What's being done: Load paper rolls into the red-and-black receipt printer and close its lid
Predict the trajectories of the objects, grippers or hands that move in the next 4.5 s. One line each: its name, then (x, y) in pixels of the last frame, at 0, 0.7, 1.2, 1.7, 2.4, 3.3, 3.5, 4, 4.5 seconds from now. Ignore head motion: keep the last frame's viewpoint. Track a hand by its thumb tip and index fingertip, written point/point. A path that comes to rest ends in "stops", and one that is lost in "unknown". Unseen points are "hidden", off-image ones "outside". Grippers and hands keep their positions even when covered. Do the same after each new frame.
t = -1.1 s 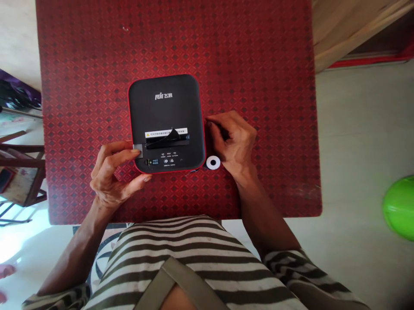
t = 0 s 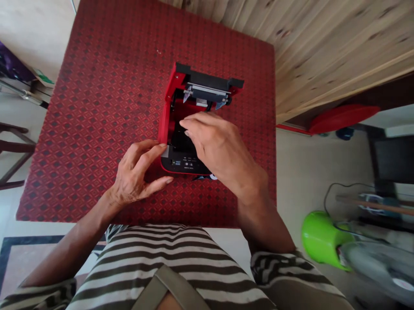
black paper roll with white end: (181, 138) (184, 129) (263, 123) (235, 137) stops
black paper roll with white end: (213, 177) (213, 177) (213, 177) (213, 177) (215, 170) (192, 157) (186, 159) (190, 141) (184, 133)
left hand: (171, 179)/(166, 145) (169, 173)/(165, 145) stops
right hand: (187, 131)/(174, 133) (178, 131)/(177, 129) (253, 127)/(266, 122) (224, 142)/(234, 133) (209, 174)/(213, 166) (196, 170)/(196, 150) (191, 175)/(188, 156) (186, 150)/(183, 134) (190, 134)/(183, 135)

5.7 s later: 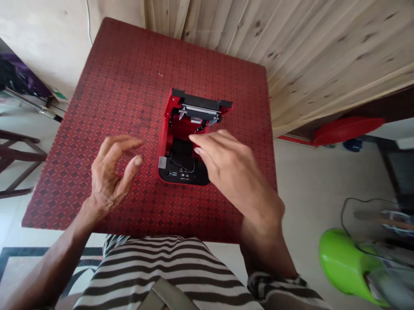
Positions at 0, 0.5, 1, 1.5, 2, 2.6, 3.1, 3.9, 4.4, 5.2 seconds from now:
red-and-black receipt printer with hinged lid: (189, 129) (188, 133) (188, 141) (186, 144) (184, 146) (185, 151) stops
left hand: (143, 159)/(147, 143) (197, 100)/(195, 85) (182, 151)/(188, 139) (185, 195)/(186, 155) (183, 189)/(188, 155) (156, 195)/(134, 162) (168, 184)/(155, 158) (166, 181)/(158, 161) (171, 183)/(159, 157) (172, 184)/(156, 157)
right hand: (197, 150)/(185, 148) (180, 176)/(178, 162) (186, 177)/(185, 167) (192, 178)/(191, 169) (213, 174)/(214, 165) (194, 192)/(215, 166) (186, 187)/(197, 164) (190, 182)/(196, 168) (188, 185)/(195, 174) (186, 189)/(195, 171)

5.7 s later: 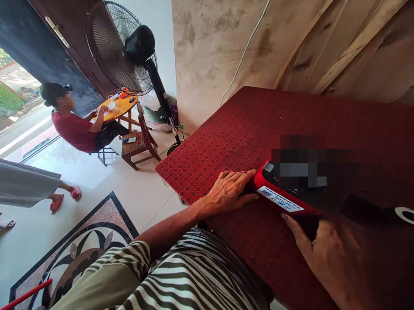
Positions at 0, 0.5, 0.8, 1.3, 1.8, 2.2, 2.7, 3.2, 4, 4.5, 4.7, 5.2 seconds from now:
left hand: (263, 197)/(257, 172) (259, 195)/(257, 172) (257, 193)/(255, 172) (260, 190)/(253, 181) (253, 191)/(256, 179) (265, 195)/(261, 168) (266, 192)/(262, 168) (264, 197)/(261, 169) (263, 195)/(261, 171) (258, 194)/(256, 172) stops
right hand: (282, 213)/(312, 225) (280, 216)/(301, 222) (282, 214)/(298, 213) (285, 210)/(307, 201) (299, 213)/(316, 200) (295, 212)/(314, 199) (289, 210)/(307, 202) (289, 210)/(309, 201) (292, 209)/(311, 203) (292, 210)/(309, 202) stops

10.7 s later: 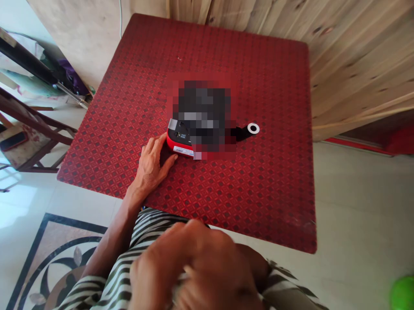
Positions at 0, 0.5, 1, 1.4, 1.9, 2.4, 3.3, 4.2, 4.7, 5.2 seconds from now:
red-and-black receipt printer with hinged lid: (199, 122) (199, 122) (199, 122) (199, 122) (199, 122) (199, 122) (197, 121) (201, 107) stops
left hand: (175, 155)/(170, 136) (175, 155)/(169, 136) (175, 153)/(170, 137) (176, 154)/(167, 133) (175, 154)/(168, 126) (168, 149)/(171, 125) (175, 149)/(174, 124) (162, 149)/(151, 119) (144, 170)/(135, 152) (146, 170)/(137, 152)

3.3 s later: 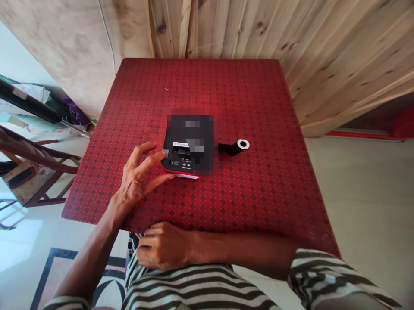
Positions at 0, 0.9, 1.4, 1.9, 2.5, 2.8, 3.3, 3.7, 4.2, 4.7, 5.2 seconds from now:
red-and-black receipt printer with hinged lid: (188, 146) (189, 136) stops
black paper roll with white end: hidden (184, 145) (184, 139) (186, 140) (233, 186) (206, 196) (172, 189) stops
left hand: (171, 176)/(167, 154) (158, 180)/(145, 154) (145, 200)/(135, 182) (146, 200)/(136, 182) (149, 201)/(140, 182) (150, 200)/(140, 182) (148, 199)/(140, 182) (145, 198)/(140, 182) (133, 205)/(126, 190) (108, 212)/(99, 192) (111, 210)/(107, 192)
right hand: (137, 263)/(144, 256) (189, 147)/(186, 151) (188, 141)/(185, 138) (190, 138)/(185, 133) (224, 192)/(228, 182) (203, 200)/(203, 193) (172, 192)/(170, 185) (179, 200)/(180, 193) (213, 219)/(216, 208) (252, 219)/(264, 190) (256, 217)/(263, 190)

